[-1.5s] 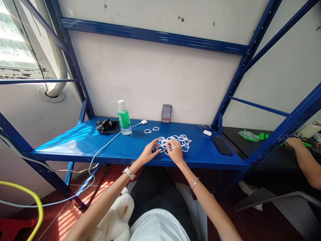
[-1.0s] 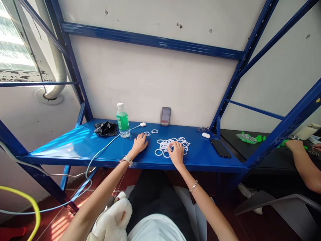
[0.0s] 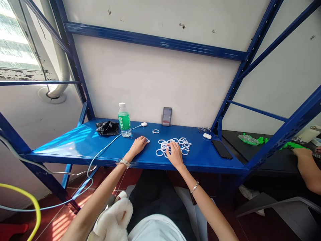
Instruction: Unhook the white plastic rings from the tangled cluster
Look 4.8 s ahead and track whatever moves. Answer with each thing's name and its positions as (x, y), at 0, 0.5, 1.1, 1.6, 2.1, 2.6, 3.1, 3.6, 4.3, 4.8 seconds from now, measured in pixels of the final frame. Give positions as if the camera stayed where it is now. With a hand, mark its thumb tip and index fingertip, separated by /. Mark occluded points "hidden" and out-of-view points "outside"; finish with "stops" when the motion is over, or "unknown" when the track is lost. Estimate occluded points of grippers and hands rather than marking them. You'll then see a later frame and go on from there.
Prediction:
white plastic ring: (147, 141) (146, 149) (158, 148) stops
left hand: (147, 141)/(147, 143) (150, 144)/(147, 149) (161, 149)/(160, 145) (163, 153)/(162, 145) stops
right hand: (168, 148)/(166, 146) (165, 150)/(163, 147) (162, 150)/(161, 149) (164, 149)/(162, 148) (164, 150)/(162, 150) (164, 150)/(163, 151) (164, 150)/(163, 152) (165, 150)/(163, 152) (165, 151)/(163, 154) (164, 151)/(163, 151)

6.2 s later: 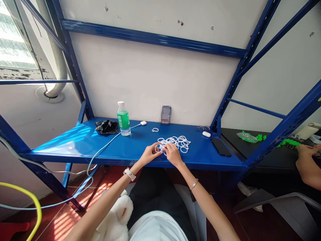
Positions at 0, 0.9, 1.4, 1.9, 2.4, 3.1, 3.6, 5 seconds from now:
white plastic ring: (155, 130) (156, 129) (150, 140) (155, 146) (160, 152) (158, 147) stops
left hand: (163, 151)/(162, 144) (156, 135)/(159, 130) (152, 141)/(151, 142) (156, 143)/(156, 148) (164, 152)/(163, 153) (160, 147)/(160, 147) (161, 149)/(161, 147) (163, 153)/(163, 145)
right hand: (164, 147)/(163, 150) (171, 142)/(170, 144) (172, 141)/(173, 144) (164, 148)/(162, 143) (163, 149)/(161, 150) (162, 150)/(161, 148) (163, 148)/(163, 150) (164, 147)/(163, 148)

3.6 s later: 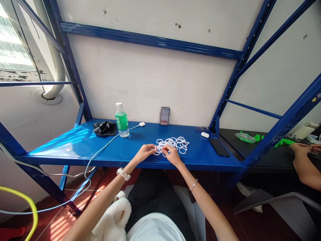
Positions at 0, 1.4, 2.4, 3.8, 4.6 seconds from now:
left hand: (159, 150)/(159, 148) (162, 154)/(161, 146) (162, 156)/(161, 148) (161, 155)/(160, 148) (156, 149)/(154, 144)

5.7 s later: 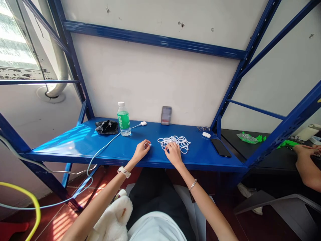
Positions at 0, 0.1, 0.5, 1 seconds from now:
white plastic ring: (148, 145) (148, 146) (154, 144) (161, 150)
left hand: (150, 145)/(151, 144) (150, 144)/(151, 144) (155, 142)/(157, 144) (163, 148)/(162, 149)

